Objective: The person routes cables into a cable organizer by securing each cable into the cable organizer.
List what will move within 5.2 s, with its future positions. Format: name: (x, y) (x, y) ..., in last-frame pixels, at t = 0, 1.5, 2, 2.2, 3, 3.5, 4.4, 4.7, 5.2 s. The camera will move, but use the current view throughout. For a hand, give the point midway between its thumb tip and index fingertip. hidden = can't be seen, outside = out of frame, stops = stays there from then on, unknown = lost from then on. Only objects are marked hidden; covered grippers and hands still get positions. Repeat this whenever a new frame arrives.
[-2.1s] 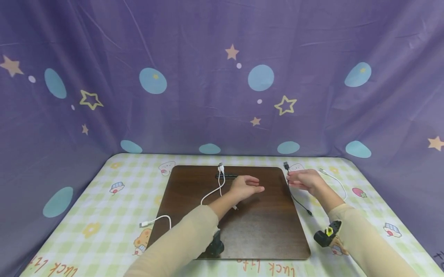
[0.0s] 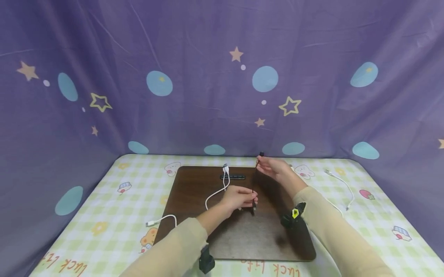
short black USB cable: (253, 185) (232, 182) (232, 181) (232, 181) (236, 185) (238, 190) (235, 198) stops
left hand: (251, 195) (230, 205) (229, 206) (228, 207) (228, 205) (227, 202) (228, 198) (229, 197) (229, 194)
right hand: (252, 159) (232, 166) (229, 169) (228, 170) (227, 170) (231, 167) (241, 168) (243, 168) (252, 168)

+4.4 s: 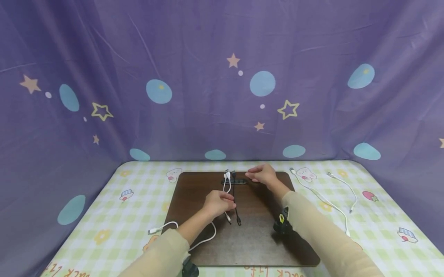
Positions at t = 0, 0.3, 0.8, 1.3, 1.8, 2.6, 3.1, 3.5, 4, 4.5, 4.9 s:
long white USB cable: (323, 199) (323, 199) (323, 199) (323, 199) (323, 199) (323, 199) (323, 199) (313, 195) (313, 197) stops
left hand: (230, 203) (230, 202) (230, 199) (231, 197) (234, 195) (241, 194) (246, 194) (250, 195) (251, 192) (257, 191) (265, 190)
right hand: (242, 172) (244, 172) (253, 172) (261, 171) (275, 170) (289, 169) (290, 172) (290, 177) (298, 179) (295, 173) (294, 171)

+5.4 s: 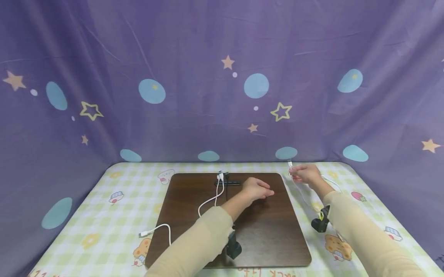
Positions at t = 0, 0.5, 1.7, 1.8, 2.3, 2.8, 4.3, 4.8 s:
long white USB cable: (306, 201) (300, 203) (283, 203) (283, 204) (269, 203) (257, 205) (236, 209) (234, 210)
left hand: (267, 191) (270, 193) (279, 200) (277, 201) (265, 199) (253, 201) (233, 208) (231, 210)
right hand: (284, 171) (284, 171) (274, 165) (272, 165) (265, 164) (253, 161) (232, 169) (229, 172)

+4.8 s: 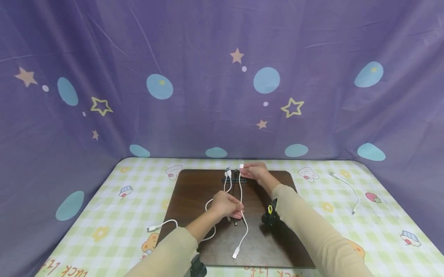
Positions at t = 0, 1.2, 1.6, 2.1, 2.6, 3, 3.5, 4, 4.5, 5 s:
left hand: (238, 208) (237, 211) (238, 211) (237, 211) (234, 199) (236, 196) (240, 191) (245, 190) (252, 190) (262, 194)
right hand: (237, 169) (233, 173) (234, 173) (236, 171) (250, 168) (265, 167) (288, 167) (304, 170) (322, 170) (330, 172)

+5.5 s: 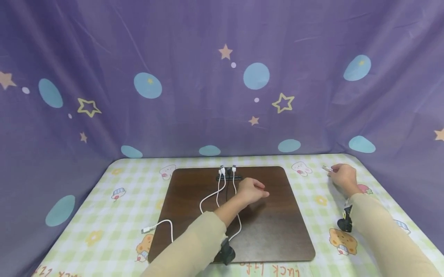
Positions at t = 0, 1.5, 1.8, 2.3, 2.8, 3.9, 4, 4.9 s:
short white USB cable: (334, 178) (333, 191) (333, 198) (325, 201) (330, 204) (307, 202) (303, 200) (280, 197)
left hand: (262, 191) (277, 195) (278, 195) (282, 195) (290, 194) (286, 197) (284, 197) (268, 196)
right hand: (326, 171) (317, 171) (314, 174) (304, 169) (299, 163) (285, 162) (283, 163) (267, 156)

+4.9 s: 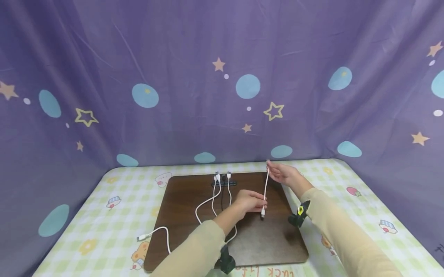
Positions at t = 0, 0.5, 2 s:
short white USB cable: (266, 189) (255, 188) (235, 195)
left hand: (262, 201) (253, 200) (233, 209)
right hand: (261, 162) (252, 163) (228, 174)

